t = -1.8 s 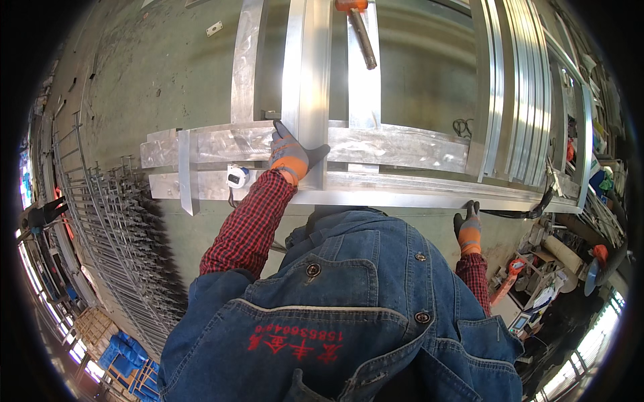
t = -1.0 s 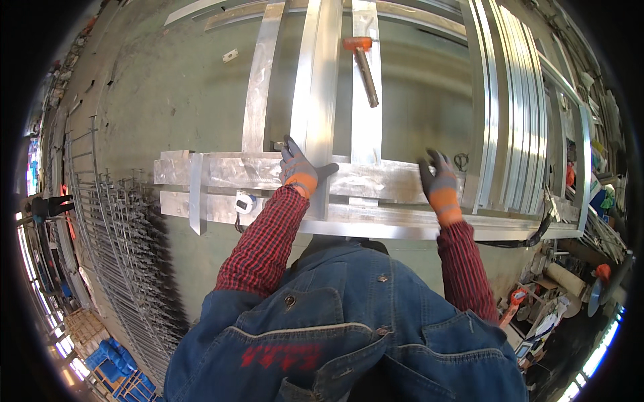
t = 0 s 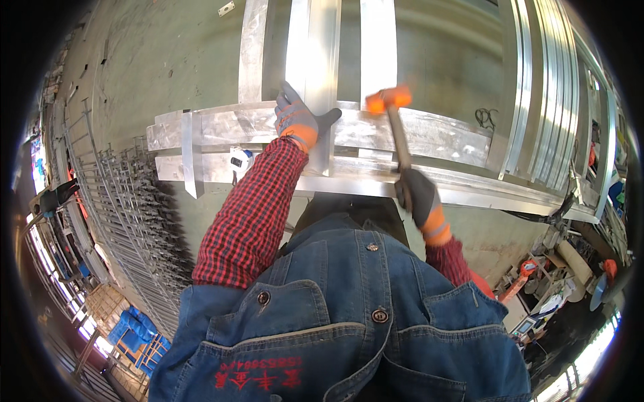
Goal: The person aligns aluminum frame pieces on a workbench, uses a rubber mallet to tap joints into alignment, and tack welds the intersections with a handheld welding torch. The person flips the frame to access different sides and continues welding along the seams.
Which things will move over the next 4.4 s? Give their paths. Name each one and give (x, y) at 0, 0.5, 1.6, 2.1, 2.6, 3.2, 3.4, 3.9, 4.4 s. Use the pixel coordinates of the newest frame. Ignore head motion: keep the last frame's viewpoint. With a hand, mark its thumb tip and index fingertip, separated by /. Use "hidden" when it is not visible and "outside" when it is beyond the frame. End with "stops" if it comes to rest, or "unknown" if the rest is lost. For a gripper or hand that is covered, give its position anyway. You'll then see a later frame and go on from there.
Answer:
orange-headed mallet: (396, 131) (383, 189) (392, 145) (382, 65) (384, 73) stops
handheld welding torch: (574, 191) (574, 191) (574, 191) (574, 191) (574, 191) (574, 191) (576, 191) (581, 198) (586, 217)
left hand: (338, 116)/(280, 86) (339, 112)/(277, 83) (340, 110)/(282, 79) (342, 112)/(285, 80) (312, 136)/(276, 111) (288, 174)/(265, 176) (286, 181)/(263, 185) (281, 171)/(243, 171) (322, 83)/(277, 54)
right hand: (404, 173)/(396, 177) (383, 227)/(375, 226) (385, 183)/(394, 177) (385, 94)/(402, 87) (479, 175)/(488, 172) (563, 206)/(565, 209) (565, 196)/(561, 204) (567, 205)/(563, 202) (583, 234)/(576, 214)

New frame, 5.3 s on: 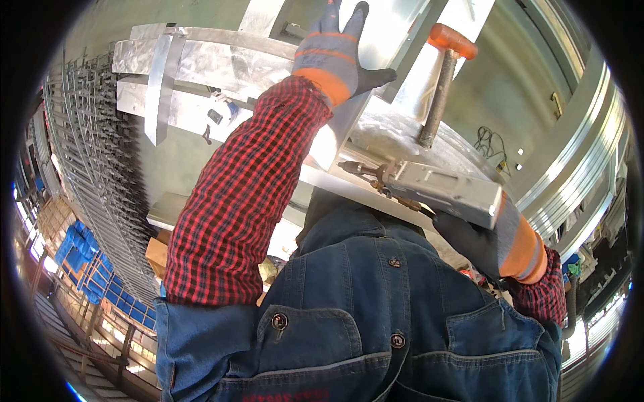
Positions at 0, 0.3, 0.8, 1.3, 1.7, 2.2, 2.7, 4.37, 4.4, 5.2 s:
handheld welding torch: (435, 189) (403, 167) (378, 150) (367, 144) (365, 146) (364, 147) (368, 149) (390, 162) (391, 162) (464, 220)
right hand: (445, 226)/(433, 199) (410, 194)/(396, 172) (382, 178)/(373, 160) (365, 168)/(359, 148) (363, 169)/(351, 149) (368, 171)/(358, 153) (370, 173)/(360, 156) (393, 185)/(378, 166) (393, 185)/(379, 166) (452, 239)/(447, 211)

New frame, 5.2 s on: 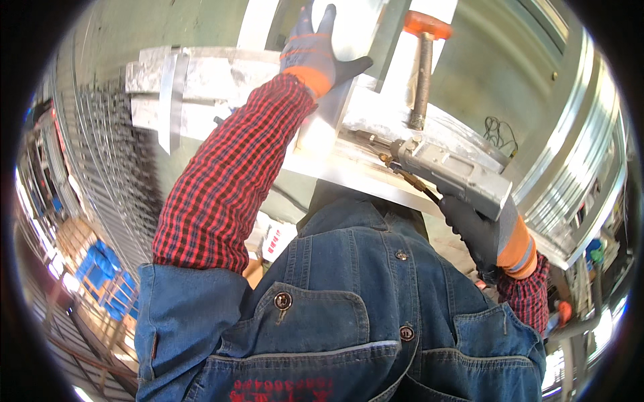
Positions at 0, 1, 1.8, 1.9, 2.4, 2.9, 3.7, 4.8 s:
handheld welding torch: (443, 173) (319, 269) (256, 230) (256, 227) (260, 215) (262, 212) (262, 213) (258, 216)
left hand: (364, 61)/(328, 3) (337, 0)/(311, 4) (348, 10)/(338, 10) (349, 13)/(341, 12) (349, 22)/(341, 20) (353, 32)/(342, 24) (353, 44)/(342, 29) (345, 44)/(351, 32)
right hand: (446, 208)/(439, 182) (289, 272)/(312, 271) (232, 230)/(242, 224) (233, 226)/(241, 220) (237, 215)/(247, 210) (240, 209)/(248, 207) (240, 211)/(247, 207) (236, 213)/(244, 209)

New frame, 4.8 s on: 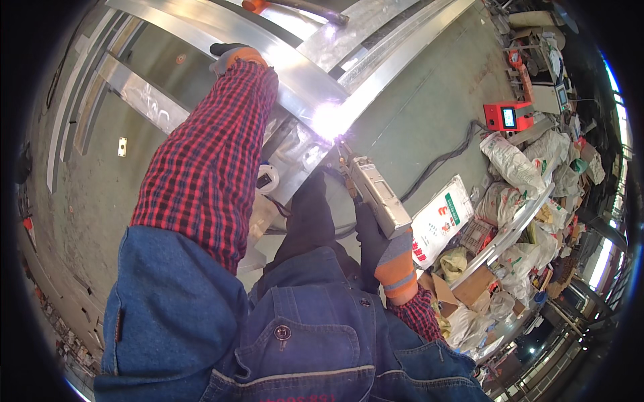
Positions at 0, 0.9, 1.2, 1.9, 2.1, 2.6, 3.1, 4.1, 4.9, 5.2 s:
handheld welding torch: (375, 190) (376, 201) (376, 205) (378, 180) (377, 179) (378, 179) (380, 181) (381, 190) (381, 200) (381, 204)
right hand: (360, 210)/(362, 205) (359, 223)/(361, 217) (360, 227)/(362, 222) (362, 202)/(364, 200) (362, 200)/(363, 200) (362, 200)/(365, 200) (364, 202)/(364, 199) (361, 215)/(366, 208) (359, 226)/(364, 213) (362, 226)/(365, 218)

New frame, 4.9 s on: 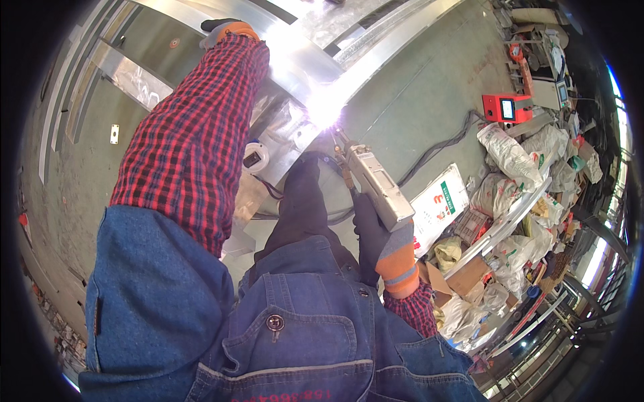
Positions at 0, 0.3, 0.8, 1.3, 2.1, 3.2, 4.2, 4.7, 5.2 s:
handheld welding torch: (376, 181) (377, 186) (400, 201) (482, 161) (550, 35) outside (563, 28) (572, 39) hidden
left hand: (245, 53)/(239, 48) (245, 51)/(239, 48) (236, 50)/(228, 52) (207, 48)/(201, 62) (182, 64)/(176, 81) outside outside outside outside
right hand: (353, 208)/(359, 195) (356, 208)/(359, 200) (379, 227)/(378, 222) (457, 179)/(460, 173) (537, 48)/(526, 46) (533, 1)/outside (557, 28)/(552, 25) (568, 42)/(562, 38) (567, 24)/(560, 19)

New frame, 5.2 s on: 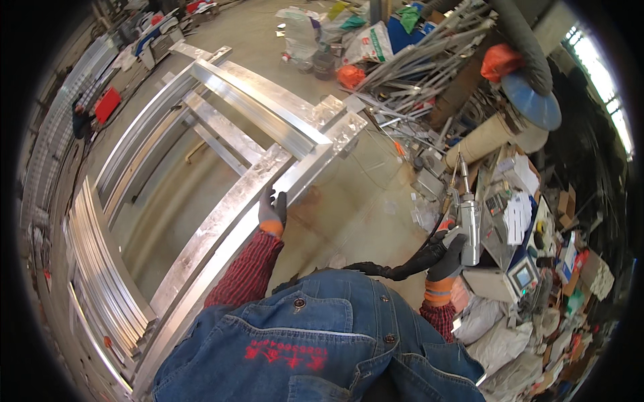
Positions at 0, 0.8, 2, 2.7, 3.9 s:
handheld welding torch: (468, 221) (345, 79) (312, 102) (315, 101) hidden
left hand: (283, 194)/(271, 187) (310, 150)/(292, 167) (307, 146)/(290, 165) (309, 142)/(287, 164) (293, 295)/(294, 305)
right hand: (464, 236)/(448, 226) (352, 87)/(346, 101) (321, 107)/(325, 110) (293, 145)/(303, 130) (294, 129)/(298, 111)

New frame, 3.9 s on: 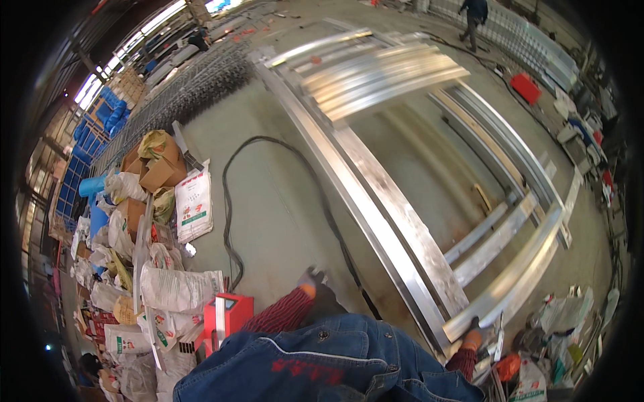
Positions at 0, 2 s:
left hand: (324, 273)/(314, 269) (233, 170)/(233, 178)
right hand: (477, 316)/(492, 322) (304, 79)/(313, 71)

